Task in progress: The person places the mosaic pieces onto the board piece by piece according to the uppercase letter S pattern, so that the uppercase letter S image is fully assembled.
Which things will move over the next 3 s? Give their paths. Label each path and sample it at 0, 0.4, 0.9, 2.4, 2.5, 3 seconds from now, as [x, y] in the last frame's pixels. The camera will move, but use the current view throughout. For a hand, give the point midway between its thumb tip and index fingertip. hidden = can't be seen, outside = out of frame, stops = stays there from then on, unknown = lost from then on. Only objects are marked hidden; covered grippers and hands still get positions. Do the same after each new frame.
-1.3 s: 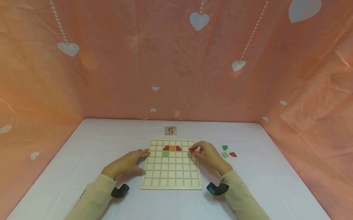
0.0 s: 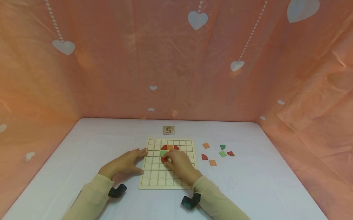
right hand: [161, 161] [160, 162] [161, 160] [166, 155] [168, 153] [180, 145]

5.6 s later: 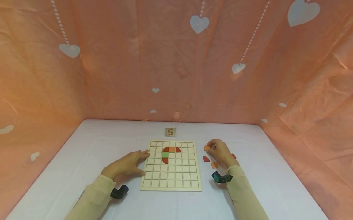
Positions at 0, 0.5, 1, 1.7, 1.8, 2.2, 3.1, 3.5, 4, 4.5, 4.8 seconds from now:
orange square tile: [207, 148] [204, 147] [197, 148] [185, 154] [183, 155] [177, 159] [171, 161] stops
right hand: [205, 149] [201, 148] [194, 149] [182, 154] [179, 155] [173, 159] [168, 161] stops

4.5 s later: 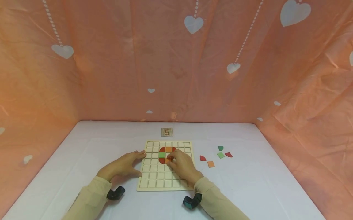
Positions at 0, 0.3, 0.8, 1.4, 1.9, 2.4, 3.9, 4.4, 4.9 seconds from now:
red quarter-circle tile: [202, 158] [202, 158] [202, 158] [202, 158] [202, 158] [202, 158] [179, 160] [177, 161] [176, 161]
right hand: [165, 161] [165, 160] [175, 158] [194, 151] [200, 158] [199, 158] [175, 160] [173, 161] [172, 162]

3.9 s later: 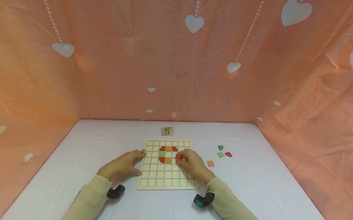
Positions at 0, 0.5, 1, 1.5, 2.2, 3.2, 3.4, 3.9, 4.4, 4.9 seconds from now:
right hand: [175, 159] [173, 160] [172, 162] [171, 162] [172, 163] [180, 157] [183, 154] [199, 145] [211, 142] [219, 145]

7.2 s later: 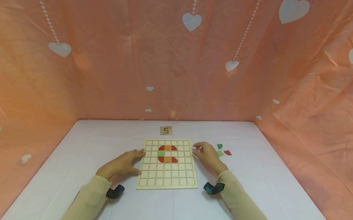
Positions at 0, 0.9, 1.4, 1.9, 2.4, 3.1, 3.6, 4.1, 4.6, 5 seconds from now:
red quarter-circle tile: [174, 159] [174, 160] [173, 160] [176, 156] [200, 148] stops
dark green quarter-circle tile: [220, 146] [220, 146] [220, 146] [220, 146] [220, 146] [219, 146] [219, 146] [213, 144] [194, 146] [182, 154]
right hand: [191, 150] [171, 161] [171, 159] [174, 156] [198, 148] [213, 143] [218, 147] [212, 142] [193, 145] [179, 153]

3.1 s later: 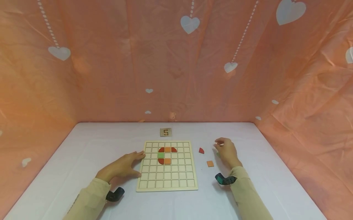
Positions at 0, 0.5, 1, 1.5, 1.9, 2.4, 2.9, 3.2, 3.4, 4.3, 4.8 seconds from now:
dark green quarter-circle tile: [219, 147] [218, 147] [213, 145] [194, 147] [182, 155] [174, 161] stops
right hand: [213, 144] [218, 148] [212, 144] [193, 146] [179, 155] [173, 160] [171, 161] [171, 161] [171, 162] [195, 149] [212, 148]

